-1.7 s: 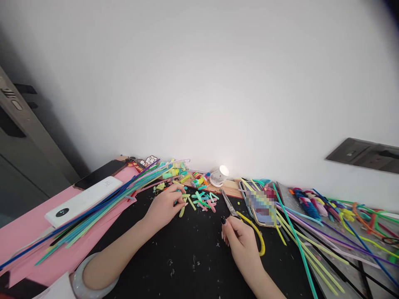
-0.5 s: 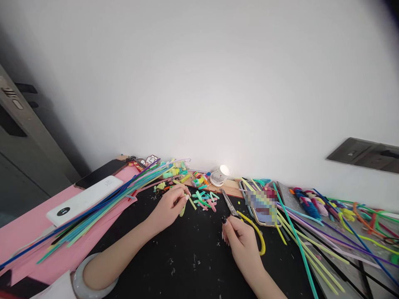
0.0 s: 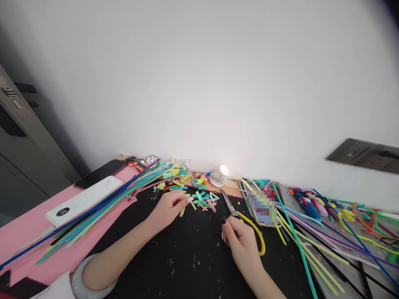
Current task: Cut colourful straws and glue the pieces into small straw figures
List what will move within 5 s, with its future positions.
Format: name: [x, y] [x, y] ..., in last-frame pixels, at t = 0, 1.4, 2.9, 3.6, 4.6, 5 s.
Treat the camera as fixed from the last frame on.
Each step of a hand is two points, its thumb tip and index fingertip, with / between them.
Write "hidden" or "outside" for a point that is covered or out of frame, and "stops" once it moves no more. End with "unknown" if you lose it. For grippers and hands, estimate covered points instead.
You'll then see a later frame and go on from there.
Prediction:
short yellow-green straw piece: [183, 211] [183, 209] [204, 225] [204, 226] [207, 223] [207, 223]
left hand: [190, 197]/[178, 209] [186, 196]/[181, 208] [192, 203]/[195, 208] [189, 207]/[193, 213] [168, 195]/[164, 201] [165, 192]/[165, 197]
right hand: [225, 220]/[228, 240] [226, 220]/[229, 242] [217, 227]/[220, 238] [217, 227]/[219, 240] [224, 225]/[215, 222] [224, 224]/[215, 221]

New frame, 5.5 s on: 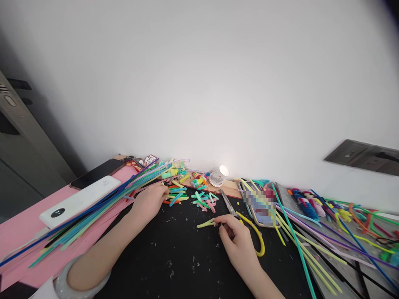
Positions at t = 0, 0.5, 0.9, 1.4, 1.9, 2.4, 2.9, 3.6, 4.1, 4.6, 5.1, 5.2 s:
short yellow-green straw piece: hidden hidden hidden [195, 216] [205, 223] [206, 219] [206, 221] [212, 222] stops
left hand: [164, 195]/[163, 200] [161, 182]/[163, 182] [167, 183]/[176, 182] [184, 209]/[202, 208] [195, 218]/[211, 216] [187, 199]/[193, 190] [195, 208]/[201, 201] [206, 228]/[207, 232] [207, 229]/[210, 225] [207, 227]/[209, 228] [207, 233]/[213, 228] [208, 237]/[213, 233]
right hand: [223, 226]/[214, 224] [222, 226]/[213, 225] [222, 227]/[213, 226] [214, 233]/[210, 220] [215, 230]/[208, 231] [219, 225]/[213, 224] [219, 226]/[214, 226] [216, 224]/[220, 224] [221, 220]/[222, 223] [221, 220]/[220, 219] stops

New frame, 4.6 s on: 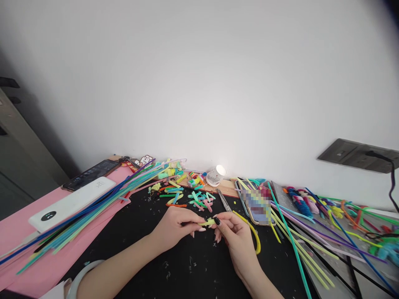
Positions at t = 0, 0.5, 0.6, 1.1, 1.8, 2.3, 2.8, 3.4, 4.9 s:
scissors with red and yellow handles: [231, 213] [231, 213] [231, 213] [231, 213] [231, 213] [231, 213] [231, 213] [232, 218] [222, 232]
short yellow-green straw piece: [207, 223] [207, 225] [211, 224] [211, 226] [211, 227] [203, 235] [203, 228] [191, 204] [193, 204]
left hand: [203, 227]/[206, 227] [204, 233]/[209, 228] [204, 236]/[210, 233] [204, 240]/[208, 241] [204, 238]/[202, 234] [205, 250]/[209, 235] [203, 228]/[199, 242] [194, 204]/[192, 217] [194, 205]/[189, 219]
right hand: [217, 219]/[217, 218] [216, 220]/[216, 219] [216, 220]/[216, 219] [216, 219]/[215, 220] [215, 220]/[216, 228] [211, 226]/[214, 236] [220, 222]/[219, 226] [236, 227]/[236, 221] [215, 234]/[229, 237]

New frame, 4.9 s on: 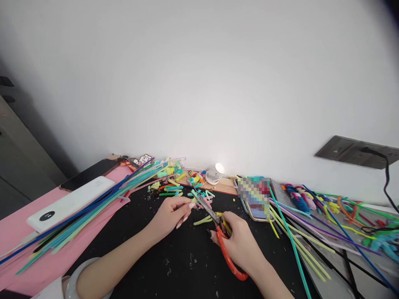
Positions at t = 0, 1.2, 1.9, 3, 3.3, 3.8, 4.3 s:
right hand: [215, 231]/[229, 233] [217, 236]/[232, 239] [217, 237]/[233, 241] [217, 239]/[229, 238] [216, 242]/[230, 239] [217, 240]/[232, 238] [217, 239]/[233, 239]

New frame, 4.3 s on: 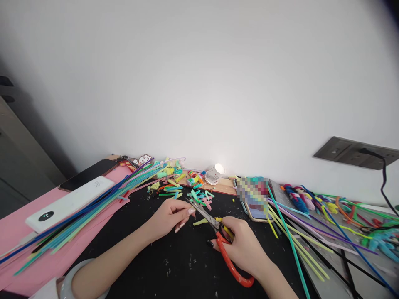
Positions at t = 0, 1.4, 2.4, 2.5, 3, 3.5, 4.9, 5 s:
scissors with red and yellow handles: [222, 232] [228, 211] stops
short yellow-green straw piece: hidden [205, 236] [209, 225] [209, 225] [210, 226] [209, 220] [212, 221] [212, 221]
left hand: [194, 209]/[187, 224] [204, 234]/[192, 249] [201, 223]/[208, 226] [201, 224]/[208, 227] [204, 226]/[208, 230] [199, 217]/[204, 219] [201, 214]/[204, 213] [201, 214]/[204, 213]
right hand: [216, 239]/[232, 239] [217, 224]/[222, 240] [217, 224]/[220, 238] [217, 223]/[220, 238] [213, 228]/[210, 230] [217, 223]/[213, 218] [222, 217]/[221, 233] [221, 217]/[221, 234]

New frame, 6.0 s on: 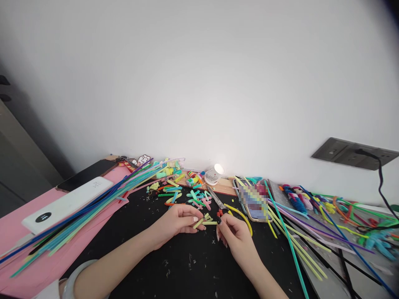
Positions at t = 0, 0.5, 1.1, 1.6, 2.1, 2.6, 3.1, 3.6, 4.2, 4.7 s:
short yellow-green straw piece: [210, 223] [205, 234] [203, 234] [203, 233] [207, 228] [209, 227] [207, 230] [207, 229] [207, 224] [208, 222]
short yellow-green straw piece: [199, 223] [202, 228] [204, 227] [202, 233] [205, 229] [208, 227] [205, 231] [205, 229] [206, 224] [207, 222]
left hand: [201, 218]/[203, 219] [203, 227]/[206, 223] [203, 229]/[206, 225] [203, 231]/[205, 230] [203, 236]/[205, 230] [201, 231]/[207, 229] [203, 232]/[208, 233] [201, 230]/[207, 230] [200, 224]/[206, 228] [198, 222]/[203, 225]
right hand: [218, 219]/[222, 238] [212, 228]/[218, 245] [211, 229]/[216, 244] [213, 228]/[215, 241] [212, 227]/[216, 237] [210, 228]/[210, 225] [214, 222]/[213, 228] [214, 222]/[214, 225] [215, 221]/[215, 224] [212, 224]/[213, 223]

